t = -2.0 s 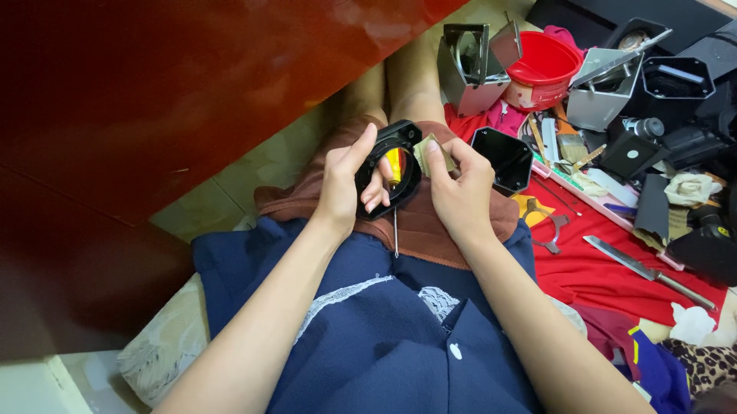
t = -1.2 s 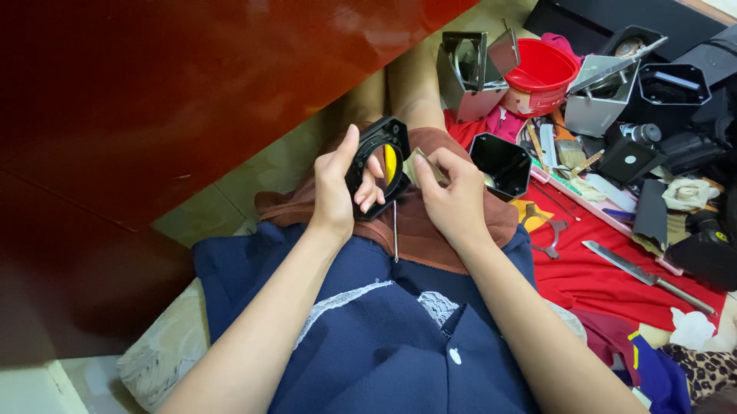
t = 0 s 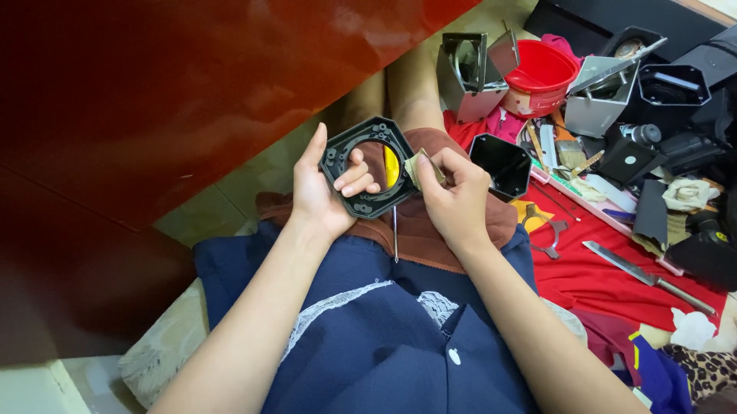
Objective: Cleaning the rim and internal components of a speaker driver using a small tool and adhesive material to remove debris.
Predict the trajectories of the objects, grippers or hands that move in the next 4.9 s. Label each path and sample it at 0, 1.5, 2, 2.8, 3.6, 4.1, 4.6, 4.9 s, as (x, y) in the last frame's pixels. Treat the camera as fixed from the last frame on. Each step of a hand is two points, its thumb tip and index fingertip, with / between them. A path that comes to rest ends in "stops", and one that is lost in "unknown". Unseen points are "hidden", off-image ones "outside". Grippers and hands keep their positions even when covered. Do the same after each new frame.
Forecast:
small folded piece of sandpaper: (420, 169) (418, 173) (411, 175) (388, 190) (384, 197) stops
left hand: (313, 121)/(356, 154) (308, 118)/(352, 152) (301, 122)/(343, 146) (299, 119)/(341, 148) (296, 115)/(345, 147) (303, 115)/(347, 145) stops
right hand: (424, 157)/(422, 178) (421, 160)/(420, 185) (414, 164)/(417, 189) (391, 180)/(402, 211) (384, 182)/(399, 212) stops

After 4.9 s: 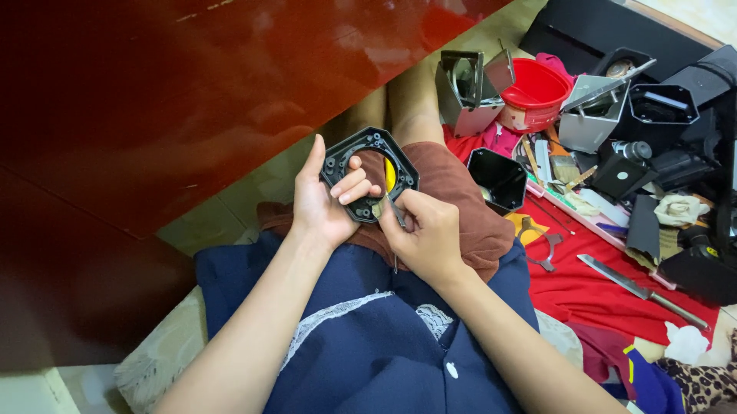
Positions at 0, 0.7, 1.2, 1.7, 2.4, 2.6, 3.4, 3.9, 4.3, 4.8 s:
small folded piece of sandpaper: (386, 209) (385, 213) (379, 219) (362, 222) (360, 225) (360, 226) (358, 229) (355, 239) (356, 238) (360, 225)
left hand: (310, 133)/(348, 161) (311, 133)/(351, 163) (321, 129)/(369, 159) (313, 133)/(363, 158) (304, 138)/(359, 177) (299, 138)/(355, 176) (298, 135)/(361, 168) (288, 133)/(358, 162) (318, 139)/(384, 175) (322, 139)/(377, 173)
right hand: (387, 199)/(402, 228) (380, 203)/(400, 233) (364, 204)/(380, 219) (360, 211)/(360, 211) (360, 212)/(361, 219) (357, 211)/(359, 218) (362, 212)/(360, 219) (358, 220)/(355, 223) (357, 222)/(356, 228) (363, 211)/(363, 212)

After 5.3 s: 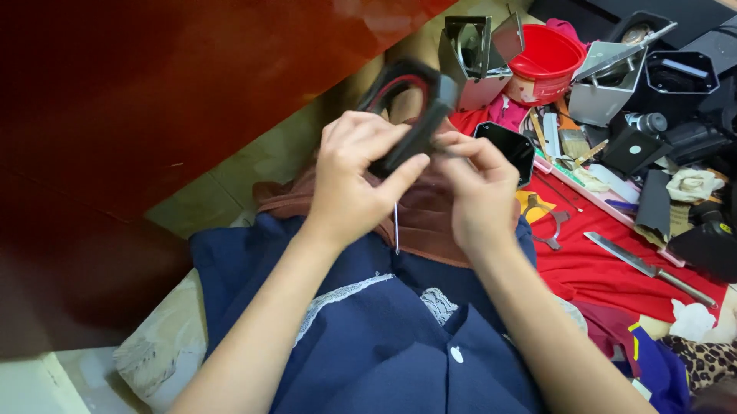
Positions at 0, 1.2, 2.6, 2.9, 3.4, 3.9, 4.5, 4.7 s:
black octagonal speaker frame with red ring: (405, 115) (423, 141) (423, 187) stops
small folded piece of sandpaper: (440, 147) (467, 160) (441, 212) (449, 197) (451, 192) (448, 186) (447, 189) (450, 178)
left hand: (429, 162)/(418, 133) (416, 196)/(418, 172) (411, 191)/(448, 138) (419, 191)/(454, 142) (415, 191)/(454, 139) (415, 188)/(445, 137) stops
right hand: (435, 153)/(444, 156) (454, 171)/(451, 155) (439, 223)/(449, 212) (445, 210)/(424, 189) (447, 205)/(424, 183) (439, 200)/(421, 184) (441, 203)/(423, 184) (442, 192)/(421, 179)

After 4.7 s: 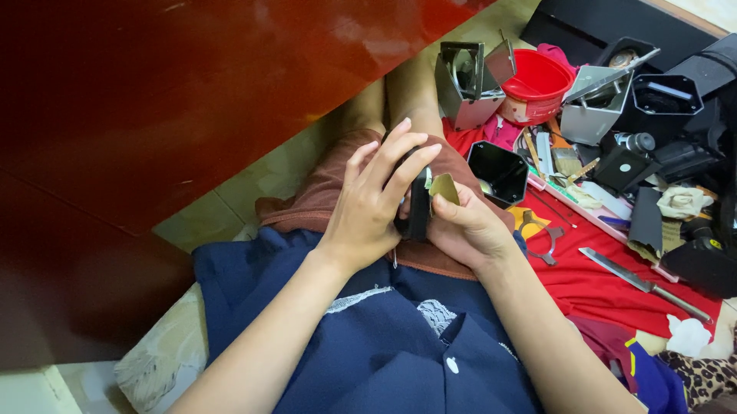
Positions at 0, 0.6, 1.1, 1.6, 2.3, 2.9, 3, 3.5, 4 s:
black octagonal speaker frame with red ring: (416, 195) (418, 196) (413, 180) (385, 186) (438, 140) (521, 127) (533, 121) (534, 124) (552, 119)
small folded piece of sandpaper: (444, 189) (445, 192) (458, 172) (440, 174) (489, 143) (567, 129) (578, 129) (576, 132) (593, 132)
left hand: (414, 197)/(436, 149) (417, 200)/(437, 149) (423, 185)/(445, 131) (411, 168)/(431, 137) (430, 154)/(396, 94) (490, 132)/(475, 118) (491, 123)/(472, 121) (487, 85)/(489, 93) (513, 90)/(509, 91)
right hand: (437, 202)/(417, 190) (435, 213)/(418, 187) (446, 185)/(424, 164) (422, 181)/(423, 167) (476, 141)/(477, 131) (561, 125)/(565, 129) (570, 123)/(572, 128) (571, 126)/(571, 131) (592, 124)/(589, 131)

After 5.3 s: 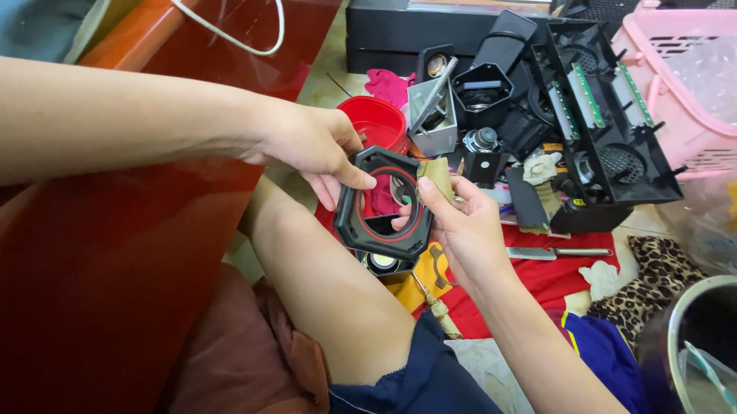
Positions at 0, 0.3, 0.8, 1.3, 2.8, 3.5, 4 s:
black octagonal speaker frame with red ring: (386, 205) (394, 207) (389, 213) (388, 213) (385, 213) (383, 217) (397, 215)
left hand: (362, 180)/(354, 182) (376, 182)/(367, 184) (370, 187)/(361, 191) (368, 187)/(359, 188) (363, 186)/(357, 187) (361, 190)/(357, 189) (379, 185)/(371, 185)
right hand: (420, 183)/(422, 175) (422, 187)/(428, 180) (419, 199)/(428, 180) (417, 195)/(427, 175) (420, 191)/(425, 176) (417, 193)/(421, 181) (430, 194)/(432, 184)

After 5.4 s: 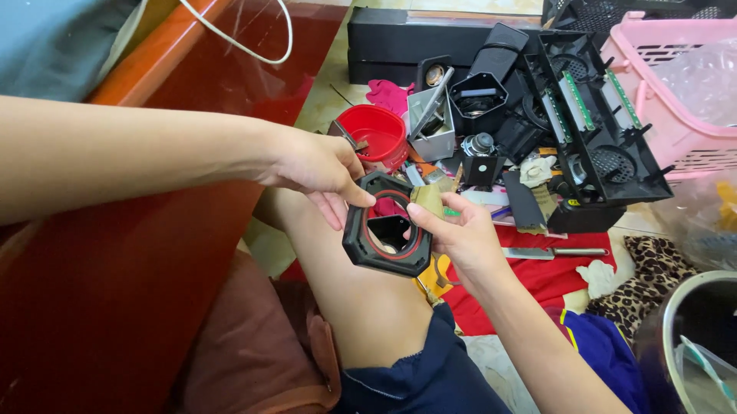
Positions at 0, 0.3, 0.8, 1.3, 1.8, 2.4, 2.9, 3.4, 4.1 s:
black octagonal speaker frame with red ring: (388, 224) (399, 222) (402, 223) (404, 229) (406, 225) (400, 232) (401, 229) (396, 219) (400, 221)
small folded piece of sandpaper: (427, 200) (452, 200) (445, 197) (436, 229) (445, 213) (429, 232) (426, 235) (422, 226) (434, 215)
left hand: (368, 199)/(355, 187) (380, 198)/(368, 183) (374, 201)/(371, 204) (380, 210)/(378, 211) (379, 205)/(376, 207) (377, 211)/(373, 209) (381, 199)/(373, 201) (376, 196)/(370, 197) (380, 200)/(377, 197)
right hand: (411, 210)/(418, 197) (431, 201)/(431, 198) (438, 204)/(438, 174) (428, 235)/(424, 214) (435, 215)/(450, 208) (426, 237)/(435, 226) (422, 244)/(433, 231) (422, 231)/(431, 219) (429, 220)/(440, 212)

